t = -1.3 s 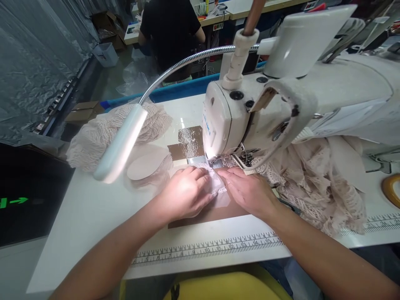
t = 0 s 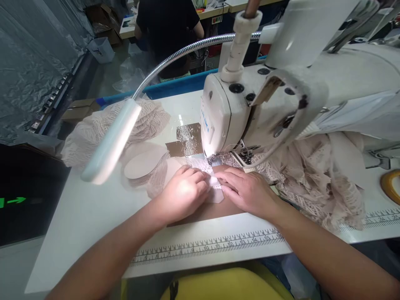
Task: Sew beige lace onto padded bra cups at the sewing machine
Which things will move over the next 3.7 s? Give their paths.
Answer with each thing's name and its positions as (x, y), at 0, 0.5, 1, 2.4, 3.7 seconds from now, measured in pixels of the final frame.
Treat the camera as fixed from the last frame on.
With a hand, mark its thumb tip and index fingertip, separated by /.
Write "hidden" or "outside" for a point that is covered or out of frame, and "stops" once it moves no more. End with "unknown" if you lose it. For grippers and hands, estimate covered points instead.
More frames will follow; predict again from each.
beige padded bra cup with lace: (195, 181) (193, 178) (192, 173) (186, 164) (177, 157)
left hand: (209, 192)/(209, 188) (210, 188)/(210, 183) (209, 185)/(211, 170) (203, 179)/(213, 167) (193, 171)/(202, 161)
right hand: (226, 183)/(215, 176) (219, 189)/(221, 193) (219, 187)/(220, 193) (218, 185)/(214, 185) (212, 184)/(208, 174)

